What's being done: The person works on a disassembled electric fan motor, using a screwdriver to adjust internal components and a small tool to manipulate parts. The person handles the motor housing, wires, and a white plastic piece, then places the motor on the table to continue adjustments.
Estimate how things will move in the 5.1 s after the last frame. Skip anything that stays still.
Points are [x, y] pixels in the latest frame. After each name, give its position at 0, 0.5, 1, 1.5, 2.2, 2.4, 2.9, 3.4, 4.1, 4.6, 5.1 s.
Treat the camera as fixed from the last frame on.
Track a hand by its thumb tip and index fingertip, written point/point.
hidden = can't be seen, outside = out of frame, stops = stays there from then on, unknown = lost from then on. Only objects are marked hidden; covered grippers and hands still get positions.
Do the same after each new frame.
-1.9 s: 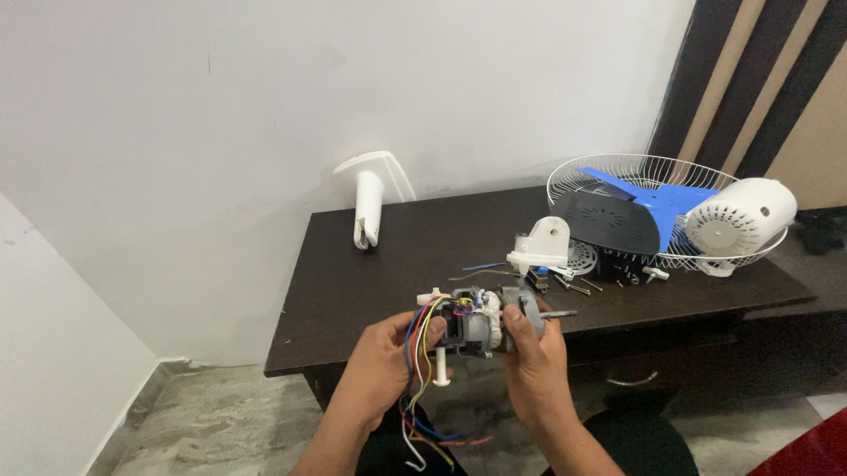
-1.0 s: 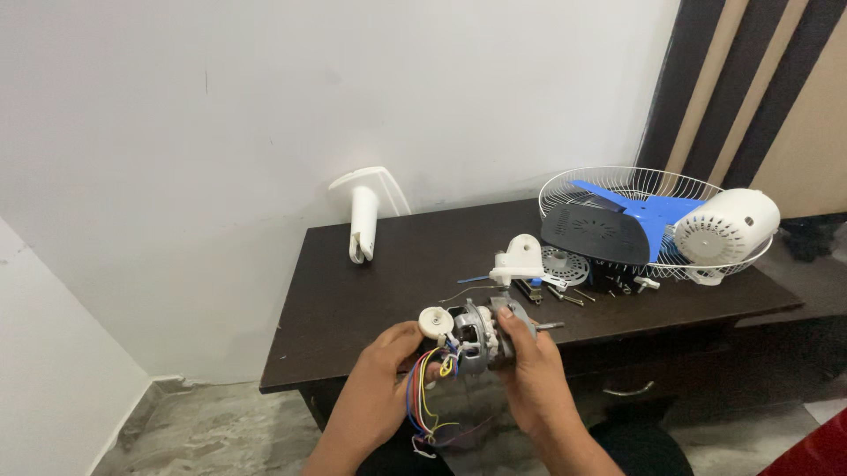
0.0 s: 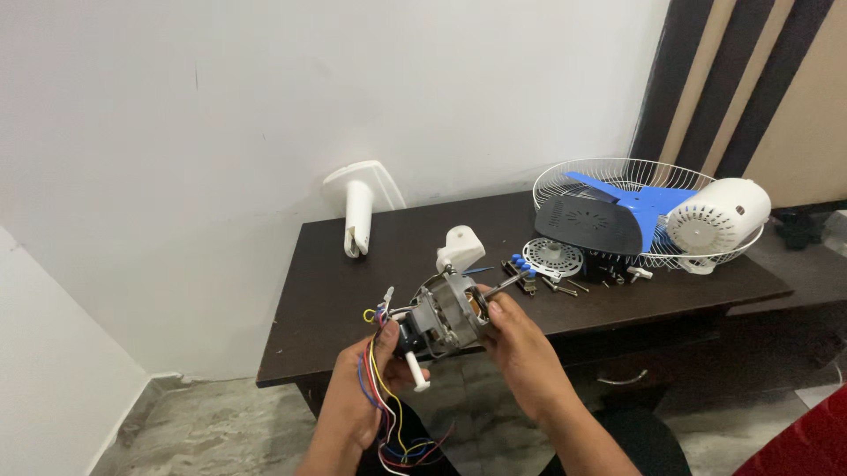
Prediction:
grey fan motor with wires and white bracket: [447, 315] [444, 312] [451, 318] [449, 338] [477, 340] [483, 333] [487, 334] [487, 334] [503, 345] [525, 459] [507, 462]
left hand: [385, 323]/[412, 344] [376, 321]/[404, 341] [385, 330]/[413, 347] [390, 348]/[415, 354] [418, 349]/[448, 367] [423, 341]/[453, 364] [432, 344]/[461, 366] [433, 348]/[460, 364] [372, 376]/[381, 378] outside/[497, 418] outside/[488, 431]
right hand: [495, 303]/[471, 288] [486, 315]/[472, 285] [483, 338]/[476, 295] [481, 364]/[472, 304] [482, 369]/[495, 306] [487, 354]/[505, 305] [491, 338]/[516, 307] [486, 340]/[512, 306] [498, 356]/[524, 320] outside/[550, 423] outside/[517, 439]

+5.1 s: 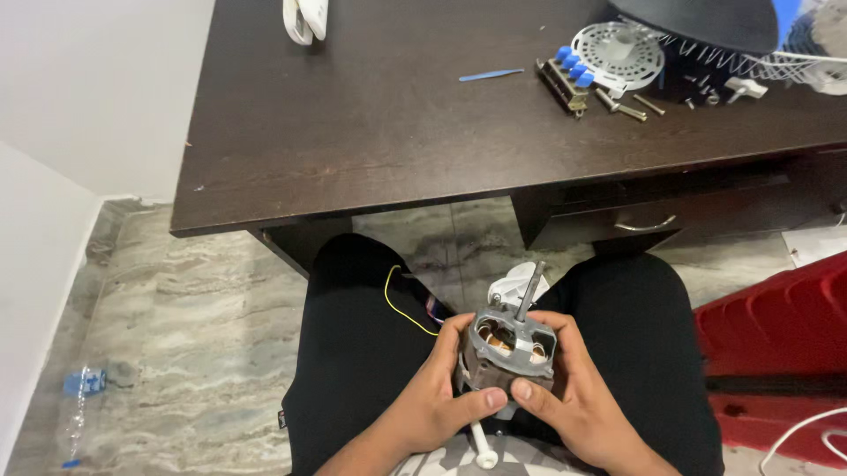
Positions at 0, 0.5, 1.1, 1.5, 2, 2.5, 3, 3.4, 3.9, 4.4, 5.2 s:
grey fan motor with wires and white bracket: [510, 354] [503, 362] [510, 373] [508, 378] [504, 376] [496, 367] [486, 373] [484, 376] [481, 386] [492, 406] [485, 394]
left hand: [503, 395]/[488, 318] [507, 410]/[491, 335] [507, 418]/[497, 336] [506, 417]/[495, 334] [505, 418]/[492, 338] [486, 379]/[490, 336] [441, 334]/[482, 339] [470, 382]/[482, 342] [460, 395]/[485, 350] [475, 425]/[499, 369] [464, 398]/[486, 356]
right hand: [515, 379]/[521, 323] [515, 409]/[514, 321] [545, 401]/[517, 325] [536, 406]/[514, 333] [523, 411]/[511, 336] [537, 369]/[508, 337] [527, 377]/[508, 342] [523, 394]/[512, 362] [527, 353]/[523, 314] [540, 342]/[552, 296] [521, 408]/[511, 376]

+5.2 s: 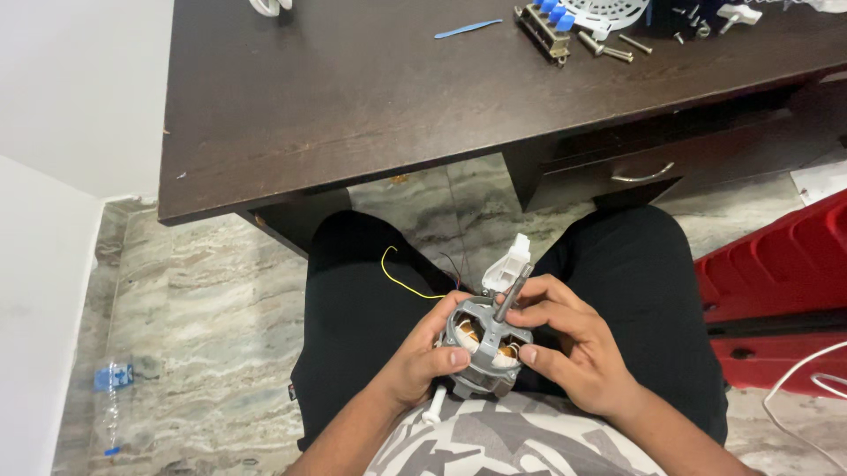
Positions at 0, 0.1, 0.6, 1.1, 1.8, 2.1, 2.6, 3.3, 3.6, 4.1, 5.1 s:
grey fan motor with wires and white bracket: [484, 346] [484, 347] [478, 361] [468, 367] [454, 298] [469, 267] [500, 288] [481, 294] [479, 292] [484, 299] [495, 303]
left hand: [462, 352]/[484, 310] [461, 354]/[483, 311] [493, 418]/[467, 315] [414, 343]/[431, 386] [420, 271]/[459, 272] [451, 257]/[465, 247] [509, 303]/[464, 252] [482, 319]/[458, 249] [495, 328]/[441, 240] [503, 330]/[429, 244] [509, 339]/[458, 248]
right hand: [521, 356]/[509, 326] [521, 358]/[508, 328] [516, 377]/[504, 347] [511, 380]/[487, 351] [492, 309]/[500, 243] [510, 275]/[478, 259] [531, 279]/[504, 256] [506, 314]/[495, 254] [510, 317]/[507, 256] [523, 319]/[499, 242] [528, 279]/[529, 239]

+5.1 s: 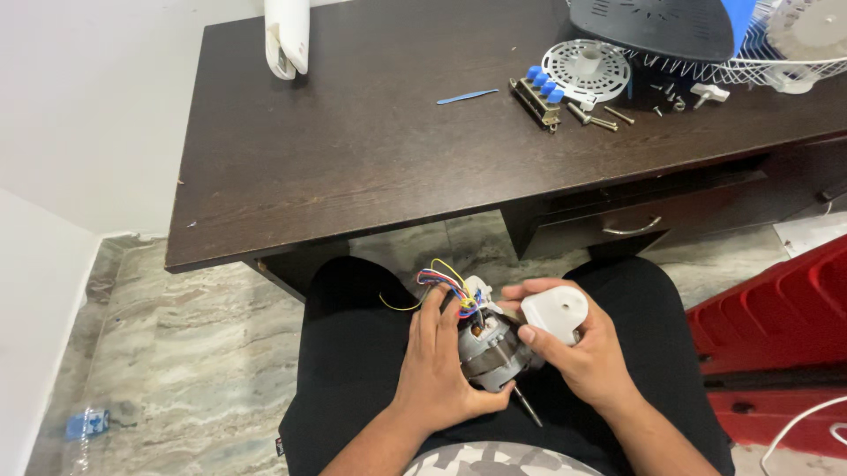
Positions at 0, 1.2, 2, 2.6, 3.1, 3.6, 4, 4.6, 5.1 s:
grey fan motor with wires and white bracket: [494, 352] [487, 346] [429, 127] [428, 91] [427, 98] [411, 90] [407, 100] [337, 66] [339, 89]
left hand: [506, 388]/[458, 296] [509, 378]/[445, 292] [400, 112]/[431, 124] [404, 83]/[427, 77] [408, 93]/[427, 84] [392, 88]/[417, 86] [403, 96]/[415, 75] [283, 66]/[359, 46] [269, 79]/[384, 17]
right hand: [526, 330]/[527, 290] [587, 296]/[552, 271] [445, 174]/[470, 87] [444, 130]/[462, 50] [443, 135]/[469, 51] [438, 139]/[452, 58] [441, 142]/[447, 63] [351, 277]/[356, 223] [450, 159]/[425, 157]

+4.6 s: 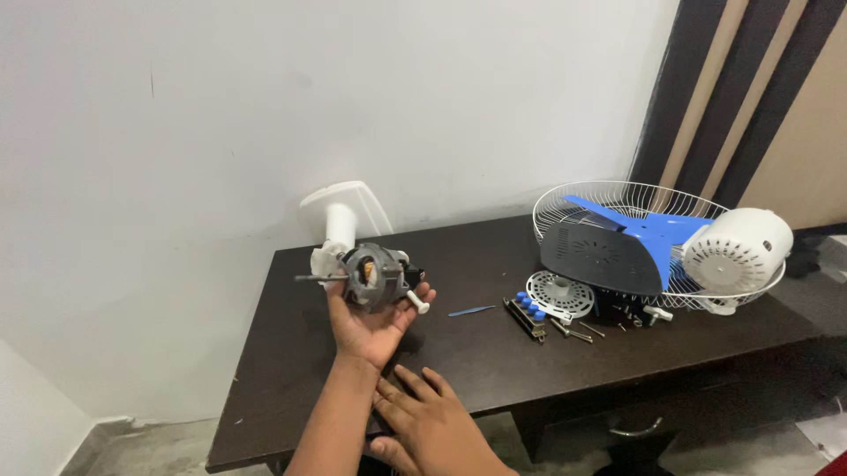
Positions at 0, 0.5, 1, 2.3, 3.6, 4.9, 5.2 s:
grey fan motor with wires and white bracket: [376, 275] [383, 300] [412, 330] [420, 318] [426, 288] [375, 295] [388, 290]
left hand: [341, 276]/[391, 262] [341, 295]/[414, 257] [385, 334]/[430, 279] [409, 315]/[428, 279] [441, 312]/[419, 260] [347, 272]/[377, 282] [367, 276]/[388, 277]
right hand: [372, 445]/[377, 394] [455, 343]/[435, 340] [458, 327]/[459, 305] [468, 311]/[457, 296] [434, 270]/[407, 264] [437, 307]/[430, 300] [434, 305]/[422, 297]

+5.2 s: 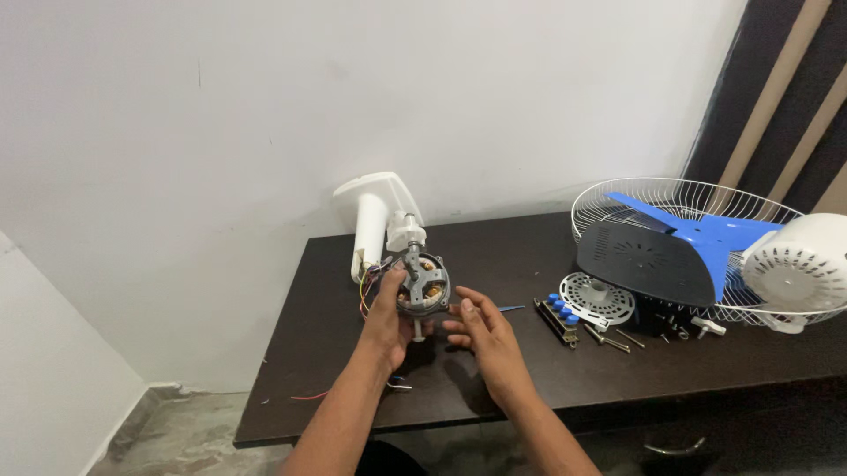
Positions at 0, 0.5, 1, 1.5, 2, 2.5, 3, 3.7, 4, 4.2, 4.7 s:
long thin metal screw: [629, 337] [629, 337] [629, 337] [634, 332] [638, 327] [633, 332] [633, 330] [636, 329] [634, 332] [637, 335] [652, 334]
left hand: [401, 270]/[422, 271] [402, 277]/[427, 276] [416, 282]/[434, 275] [406, 283]/[425, 275] [399, 270]/[432, 265] [400, 278]/[427, 271] [398, 278]/[424, 271] [403, 280]/[422, 271] [406, 279]/[420, 271] [405, 282]/[424, 275] [396, 274]/[421, 272]
right hand: [468, 303]/[456, 293] [453, 314]/[450, 287] [460, 315]/[456, 291] [626, 349]/[632, 341] [644, 344]/[652, 331] [650, 342]/[651, 339] [647, 342]/[653, 341] [644, 344]/[655, 345] [641, 343]/[653, 348] [650, 345]/[662, 353] [654, 344]/[665, 347]

